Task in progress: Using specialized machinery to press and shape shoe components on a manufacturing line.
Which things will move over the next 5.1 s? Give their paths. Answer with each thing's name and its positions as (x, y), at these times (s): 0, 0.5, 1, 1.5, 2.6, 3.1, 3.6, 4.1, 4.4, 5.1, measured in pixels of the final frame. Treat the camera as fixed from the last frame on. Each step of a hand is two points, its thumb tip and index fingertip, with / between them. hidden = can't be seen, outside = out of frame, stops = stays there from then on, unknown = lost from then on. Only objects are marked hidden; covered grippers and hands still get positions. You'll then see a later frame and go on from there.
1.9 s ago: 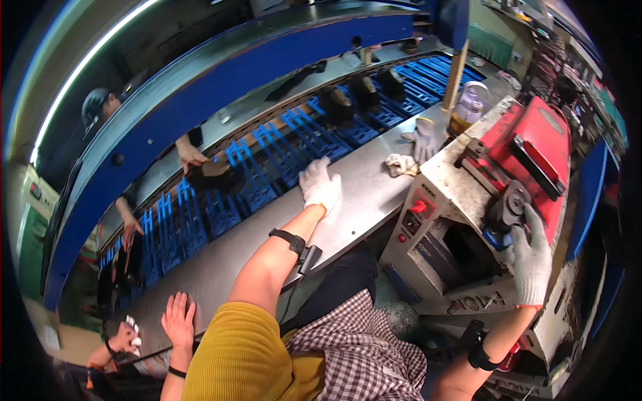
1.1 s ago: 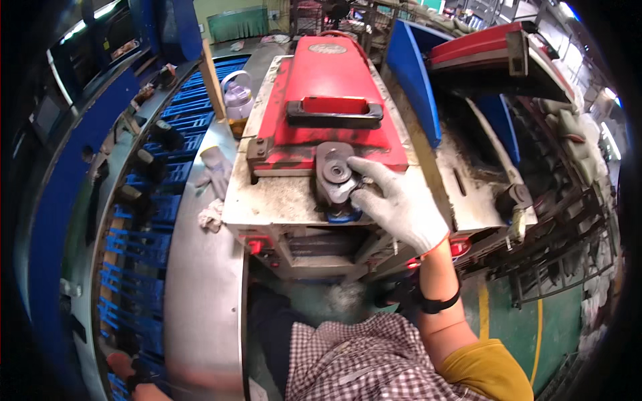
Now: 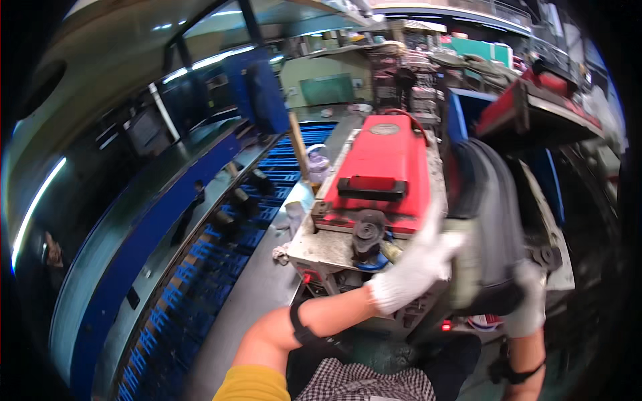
red press lid with black handle: (537, 110) (539, 122) (559, 115) (518, 171) (514, 180) stops
black shoe on a green last: (487, 231) (537, 195) hidden hidden hidden hidden hidden hidden hidden hidden
left hand: (452, 232)/(444, 204) (527, 68)/(514, 36) (557, 88)/(548, 77) (554, 194)/(556, 166) (407, 196)/(400, 185) (406, 214)/(392, 212) (405, 212)/(393, 213) (408, 206)/(390, 211) (406, 194)/(389, 206) (404, 201)/(388, 206)
right hand: (517, 250)/(494, 225) (523, 182)/(529, 167) (506, 206)/(515, 182) (521, 299)/(521, 280) (434, 261)/(438, 232) (390, 259)/(390, 225) (391, 260)/(390, 227) (382, 255)/(385, 226) (380, 253)/(384, 227) (379, 263)/(371, 236)

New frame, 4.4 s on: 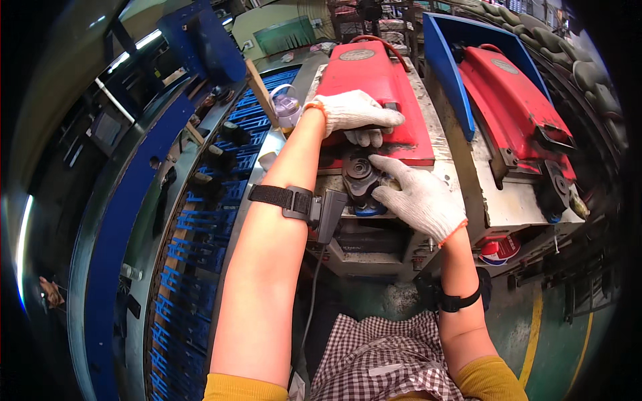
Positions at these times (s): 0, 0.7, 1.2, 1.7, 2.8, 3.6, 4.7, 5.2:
red press lid with black handle: (366, 95) (366, 94) (364, 96) (356, 18) stops
black shoe on a green last: hidden hidden hidden (359, 107) (199, 225) (189, 210) stops
left hand: (400, 118)/(381, 136) (399, 127)/(380, 136) (374, 110)/(364, 106) (343, 20)/outside (205, 210)/(202, 218) (239, 249)/(221, 240) (224, 244)/(219, 241) (215, 251)/(197, 251)
right hand: (381, 192)/(380, 160) (384, 204)/(367, 173) (336, 229)/(328, 199) (346, 125)/(353, 94) (435, 159)/(434, 136) (427, 165)/(423, 144) (416, 165)/(411, 146) (417, 166)/(413, 146)

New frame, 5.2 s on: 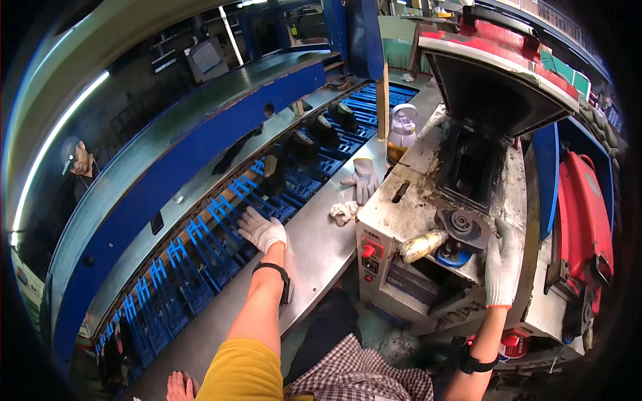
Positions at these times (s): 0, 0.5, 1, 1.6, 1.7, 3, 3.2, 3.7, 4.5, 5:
black shoe on a green last: hidden hidden hidden hidden hidden (186, 248) (186, 248) (189, 246) (254, 227) (472, 173)
left hand: (269, 218)/(252, 208) (277, 219)/(270, 213) (282, 215)/(266, 204) (281, 214)/(276, 206) (281, 214)/(276, 206) (289, 206)/(283, 196) (276, 222)/(271, 214) (183, 231)/(171, 259) (221, 234)/(249, 221) (431, 134)/(403, 89)
right hand: (495, 240)/(500, 221) (499, 236)/(502, 220) (502, 236)/(503, 221) (505, 238)/(508, 222) (506, 239)/(509, 222) (510, 241)/(513, 227) (510, 240)/(513, 226) (514, 233)/(515, 221) (431, 235)/(438, 195) (491, 145)/(472, 155)

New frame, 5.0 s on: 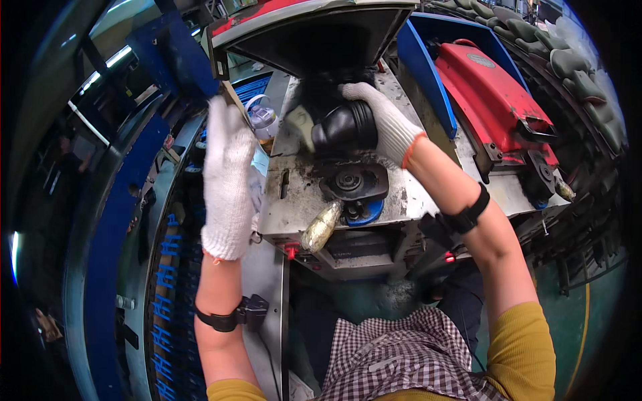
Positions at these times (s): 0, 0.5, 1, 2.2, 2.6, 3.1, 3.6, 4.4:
red press lid with black handle: (313, 35) (325, 27) (337, 76) (340, 104) stops
red press lid with black handle: (492, 100) (492, 100) (492, 100) (492, 100) (499, 97) (522, 39) (489, 28) (489, 28)
black shoe on a green last: hidden hidden hidden hidden hidden (497, 112) (502, 117) (193, 287)
black shoe on a green last: (336, 127) (346, 107) (345, 122) hidden hidden hidden hidden hidden
left hand: (252, 132)/(218, 101) outside (368, 27)/(331, 46) (423, 106)/(411, 88) (499, 159)/(509, 133) (523, 46)/(518, 15) (449, 128)/(419, 75) (266, 266)/(269, 246)
right hand: (340, 90)/(328, 110) (314, 120)/(332, 102) (390, 206)/(370, 213) (558, 171)/(556, 164) (540, 212)/(542, 198) (489, 128)/(498, 100) (492, 94)/(502, 88) (403, 191)/(376, 165)

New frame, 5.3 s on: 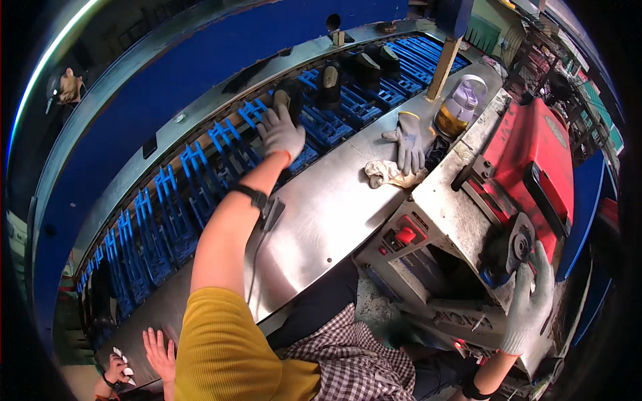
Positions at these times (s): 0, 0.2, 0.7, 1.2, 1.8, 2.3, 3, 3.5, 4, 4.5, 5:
black shoe on a green last: (288, 105) (295, 132) stops
left hand: (299, 127)/(277, 106) (322, 175)/(312, 144) (322, 170)/(306, 155) (321, 173)/(301, 154) (243, 181)/(237, 158) (251, 178)/(252, 170) (250, 177)/(256, 161) (248, 175)/(241, 164) (255, 175)/(261, 160) (248, 173)/(249, 163) (253, 176)/(261, 159)
right hand: (526, 272)/(539, 246) (522, 269)/(537, 242) (516, 263)/(528, 237) (519, 258)/(529, 232) (519, 258)/(529, 232) (520, 257)/(529, 233) (521, 258)/(531, 232) (522, 252)/(529, 227) (523, 254)/(530, 230) stops

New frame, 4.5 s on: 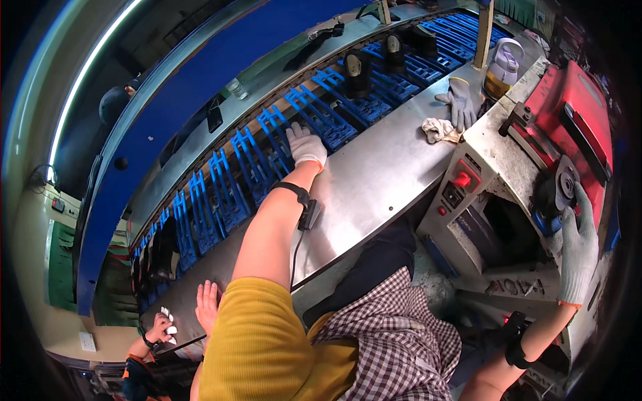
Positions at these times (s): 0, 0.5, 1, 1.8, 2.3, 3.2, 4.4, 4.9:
left hand: (314, 139)/(316, 130) (320, 140)/(327, 126) (317, 140)/(316, 125) (321, 141)/(323, 123) (327, 137)/(328, 122) (309, 124)/(301, 125) (326, 142)/(302, 144) (275, 132)/(272, 134)

